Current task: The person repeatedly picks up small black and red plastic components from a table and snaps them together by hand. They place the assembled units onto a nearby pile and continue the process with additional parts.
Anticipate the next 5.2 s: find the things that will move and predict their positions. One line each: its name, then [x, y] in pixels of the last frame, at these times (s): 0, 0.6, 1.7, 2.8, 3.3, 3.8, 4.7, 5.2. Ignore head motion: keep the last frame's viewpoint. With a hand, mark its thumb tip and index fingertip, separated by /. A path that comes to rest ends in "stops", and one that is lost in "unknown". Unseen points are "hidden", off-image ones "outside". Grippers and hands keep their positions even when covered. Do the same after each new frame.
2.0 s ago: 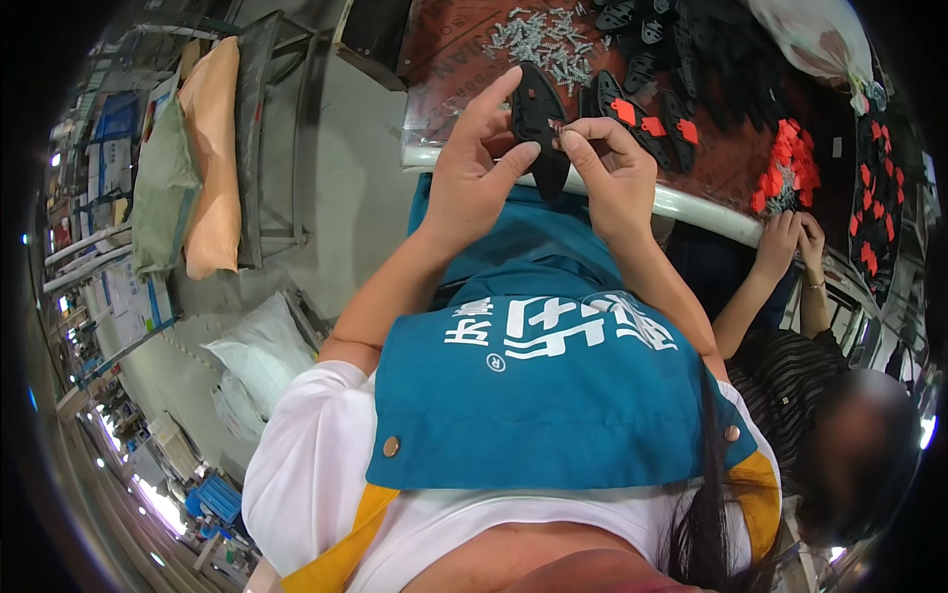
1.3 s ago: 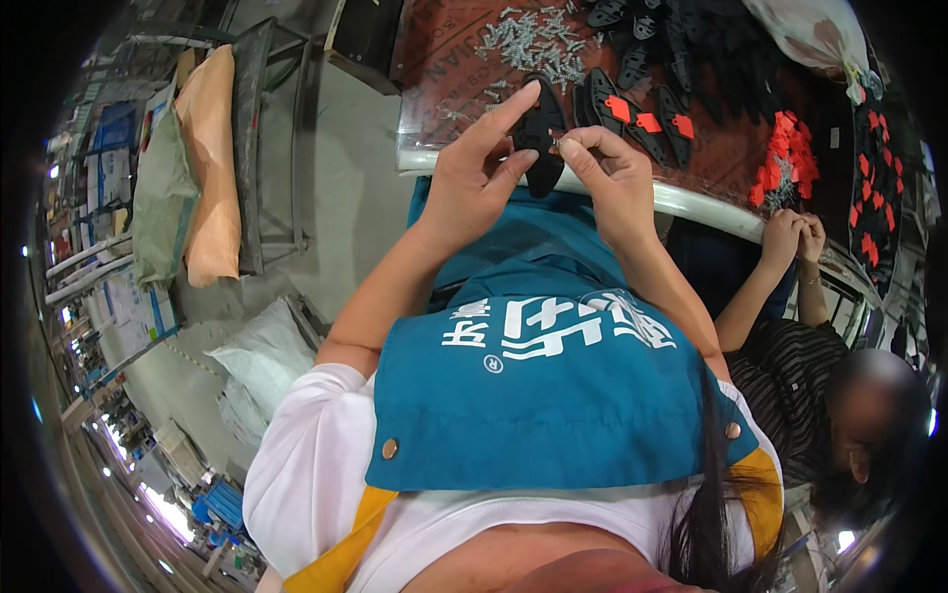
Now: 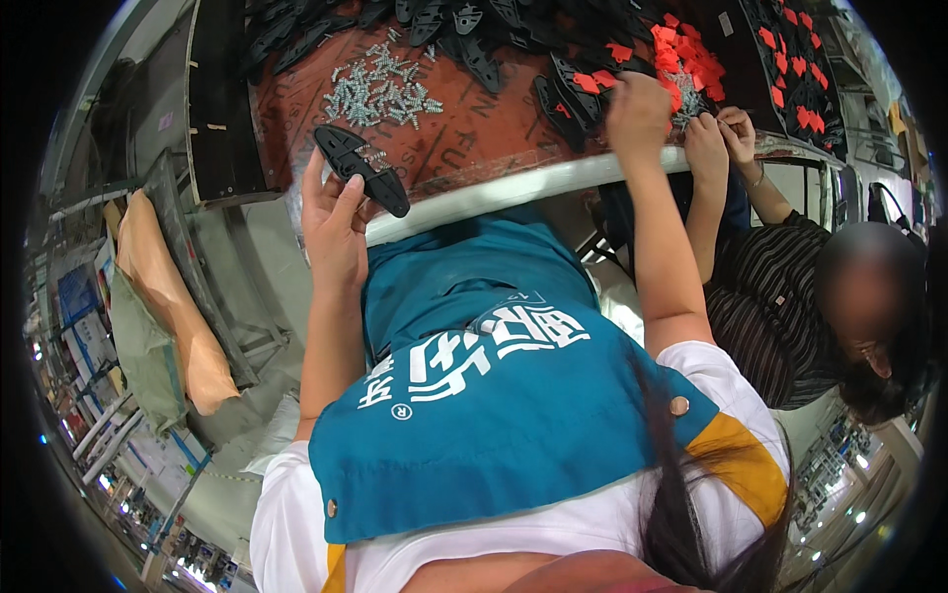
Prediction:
black oval plastic plate: [360, 169] [393, 182] [380, 200] [410, 204] [410, 191] [522, 112] [547, 105] [561, 101]
red plastic clip: hidden hidden [439, 169] [426, 209] [422, 179] [529, 116] [572, 98] [572, 98]
black oval plastic plate: hidden hidden hidden hidden hidden hidden [474, 69] [343, 208]
small metal spring: [376, 157] [414, 169] [412, 178] hidden hidden hidden hidden hidden
left hand: [356, 176]/[330, 142] [391, 189]/[374, 147] [392, 205]/[378, 177] [418, 223]/[401, 183] [418, 194]/[414, 182] [400, 193]/[402, 170] [395, 188]/[409, 176] [325, 194]/[340, 189]
right hand: [615, 86]/[622, 77] [648, 128]/[652, 114] [460, 171]/[456, 135] [443, 209]/[442, 181] [441, 205]/[436, 159] [522, 131]/[543, 115] [484, 90]/[489, 63] [442, 93]/[432, 78]

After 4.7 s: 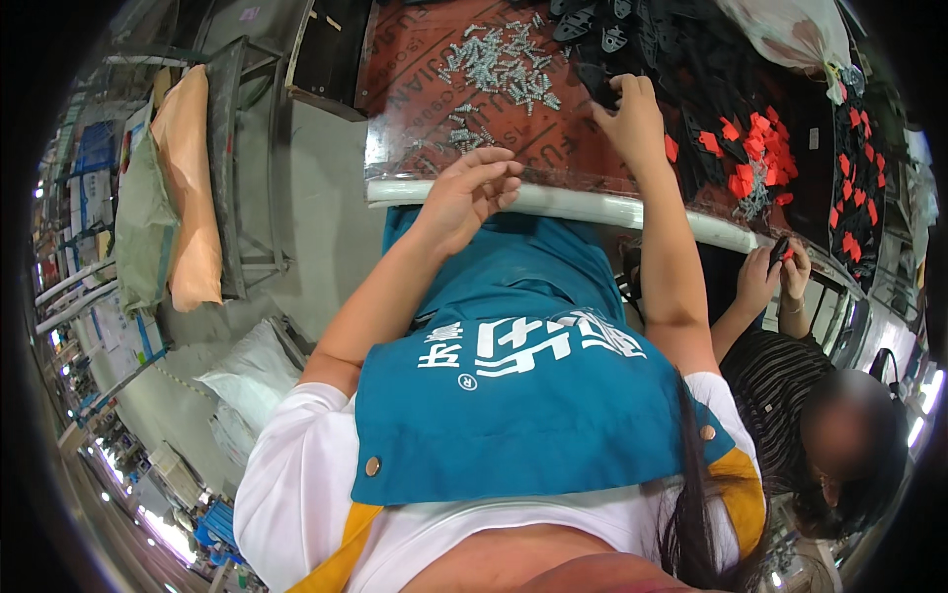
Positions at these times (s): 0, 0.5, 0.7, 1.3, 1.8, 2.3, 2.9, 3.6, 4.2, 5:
black oval plastic plate: [597, 85] [427, 156] [445, 162] [428, 161] [482, 140] [504, 147] [455, 148] [474, 146] [425, 128] [479, 91]
large white woven sack: [789, 28] [789, 28] [789, 28] [789, 28] [789, 28] [789, 28] [789, 28] [789, 28] hidden outside
small metal spring: hidden hidden hidden hidden [498, 135] [519, 144] hidden hidden hidden hidden
left hand: [494, 158]/[509, 154] [415, 135]/[431, 138] [434, 140]/[449, 142] [416, 140]/[433, 140] [471, 135]/[474, 124] [504, 153]/[492, 140] [448, 141]/[447, 132] [467, 141]/[468, 131] [417, 123]/[414, 117] [472, 85]/[470, 79]
right hand: [597, 107]/[612, 86] [560, 92]/[557, 75] [518, 73]/[530, 40] [551, 47]/[552, 46] [512, 146]/[512, 137] [523, 153]/[523, 148] [747, 128]/[765, 123] [755, 110]/[760, 114] [757, 7]/[765, 16] [753, 68]/[747, 70]

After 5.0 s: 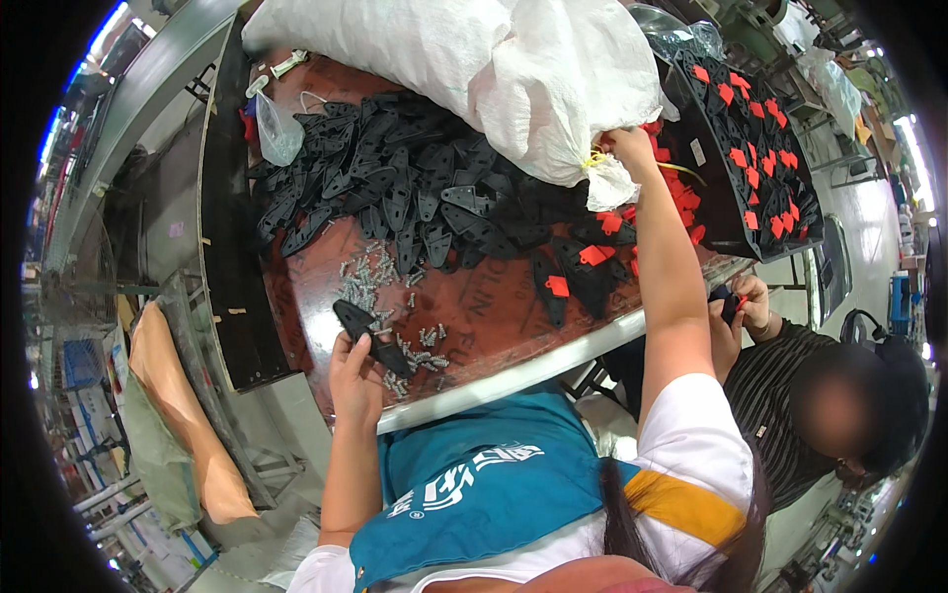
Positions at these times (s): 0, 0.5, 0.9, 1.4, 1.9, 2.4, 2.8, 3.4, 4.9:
black oval plastic plate: [372, 338] [352, 342] [361, 326] [650, 271] [588, 95] [594, 96] [549, 112] [350, 192] [397, 399]
large white woven sack: [489, 62] [486, 69] [491, 77] [525, 60] [536, 71] [538, 61] [509, 332] stops
handful of red plastic clips: hidden hidden hidden hidden [617, 117] [603, 119] [574, 124] [407, 205] [414, 310]
left hand: [363, 338]/[360, 328] [342, 340]/[340, 333] [356, 326]/[355, 314] [670, 295]/[670, 275] [606, 110]/[587, 99] [608, 87]/[603, 82] [569, 108]/[567, 98] [338, 164]/[354, 175] [393, 401]/[399, 386]
right hand: [607, 129]/[603, 134] [621, 103]/[656, 84] [630, 112]/[635, 95] [652, 112]/[643, 101] [648, 88]/[634, 82] [617, 86]/[604, 82] [585, 109]/[584, 101] [433, 139]/[465, 106] [439, 384]/[435, 375]

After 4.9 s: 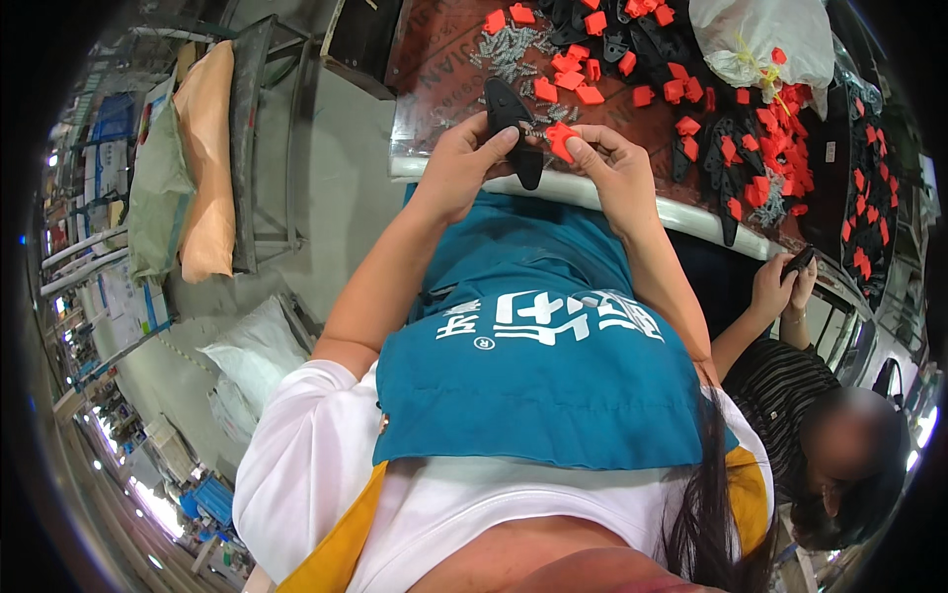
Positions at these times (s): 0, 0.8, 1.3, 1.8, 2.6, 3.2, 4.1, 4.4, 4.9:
black oval plastic plate: [514, 133] [519, 139] [539, 150] [538, 152] [561, 148] [704, 163] hidden hidden hidden
red plastic clip: [561, 141] [572, 153] [572, 163] [568, 163] [577, 145] [713, 168] hidden hidden hidden
left hand: [513, 130]/[522, 125] [518, 135]/[528, 134] [538, 157]/[549, 146] [535, 164]/[546, 151] [557, 153]/[570, 148] [596, 157]/[602, 157] [539, 146]/[548, 146] [517, 140]/[528, 137] [524, 139]/[535, 136]
right hand: [571, 138]/[564, 135] [579, 155]/[576, 146] [580, 164]/[577, 150] [574, 167]/[578, 153] [565, 175]/[591, 135] [695, 177]/[724, 179] [665, 129]/[695, 132] [670, 139]/[691, 138] [665, 89]/[670, 68]

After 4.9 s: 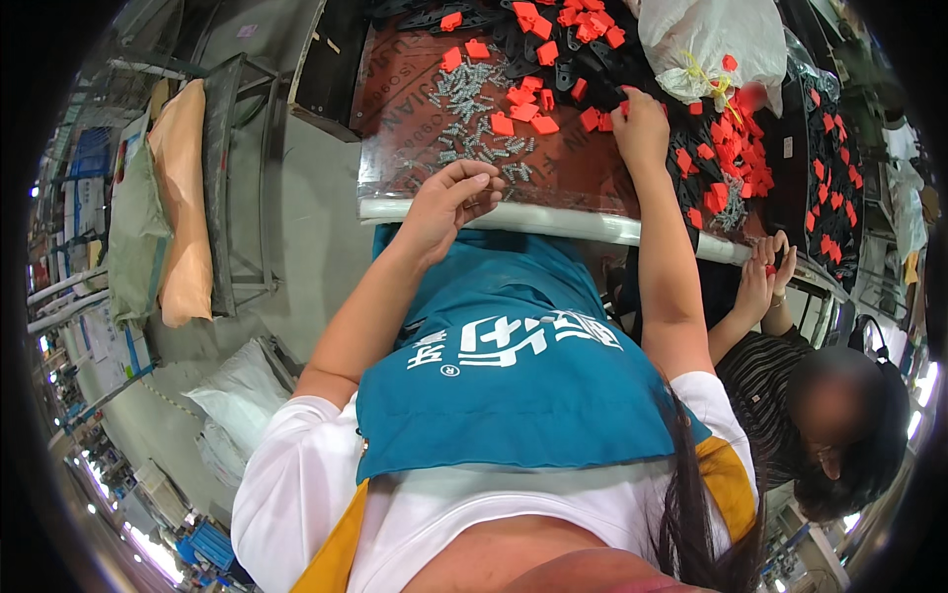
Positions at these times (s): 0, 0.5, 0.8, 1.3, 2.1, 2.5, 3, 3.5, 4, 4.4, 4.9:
black oval plastic plate: [604, 92] [480, 188] [446, 190] [458, 172] [490, 186] [471, 173] [476, 172] [470, 171] [470, 170] [480, 172] [489, 173]
red plastic clip: hidden hidden hidden hidden [553, 160] [556, 155] [520, 156] [515, 160] [517, 163] [512, 169] [522, 174]
small metal spring: hidden hidden hidden hidden [501, 183] [487, 164] [495, 160] [489, 160] [493, 166] hidden hidden
left hand: [482, 175]/[493, 171] [484, 163]/[493, 171] [436, 179]/[447, 174] [450, 168]/[451, 155] [486, 189]/[486, 169] [467, 170]/[468, 163] [473, 173]/[475, 157] [472, 173]/[469, 153] [472, 179]/[470, 161] [479, 176]/[482, 157] [490, 178]/[492, 159]
right hand: [617, 109]/[621, 88] [552, 152]/[544, 131] [541, 153]/[538, 142] [505, 134]/[503, 130] [506, 191]/[508, 182] [554, 164]/[565, 144] [526, 162]/[529, 150] [519, 171]/[524, 158] [524, 175]/[527, 162] [519, 182]/[524, 170] [525, 188]/[528, 169]

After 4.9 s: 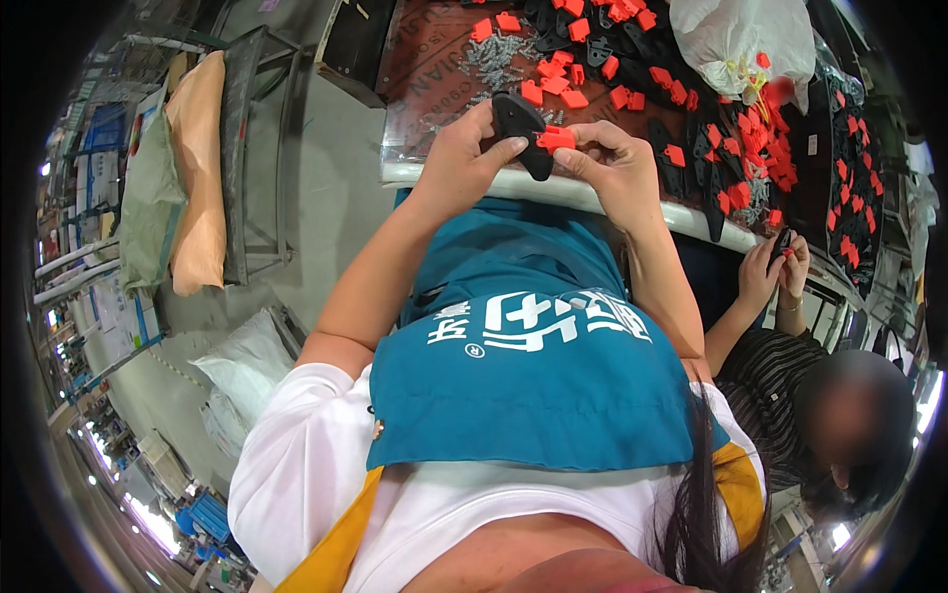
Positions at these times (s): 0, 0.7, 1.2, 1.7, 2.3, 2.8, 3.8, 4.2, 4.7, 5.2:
black oval plastic plate: [521, 136] [533, 137] [643, 124] [663, 136] [672, 150] [672, 150] hidden hidden hidden hidden
red plastic clip: [555, 139] [549, 132] [652, 125] [667, 136] [682, 149] stops
black oval plastic plate: hidden hidden hidden hidden hidden hidden [497, 145] [521, 151] [524, 144] [485, 115]
small metal spring: hidden hidden hidden hidden hidden hidden hidden [537, 144] [537, 140] [502, 110]
left hand: [522, 142]/[524, 125] [529, 133]/[537, 118] [556, 130]/[561, 131] [548, 88]/[535, 71] [529, 77]/[513, 63] [560, 87]/[558, 84] [491, 141]/[492, 135] [515, 146]/[515, 138] [522, 147]/[519, 133] [483, 109]/[478, 105]
right hand: [557, 155]/[560, 137] [546, 151]/[560, 123] [631, 133]/[662, 129] [646, 141]/[682, 123] [596, 58]/[598, 39] [598, 59]/[594, 40] [541, 157]/[539, 150] [547, 151]/[546, 144] [540, 150]/[542, 145] [575, 101]/[576, 83]

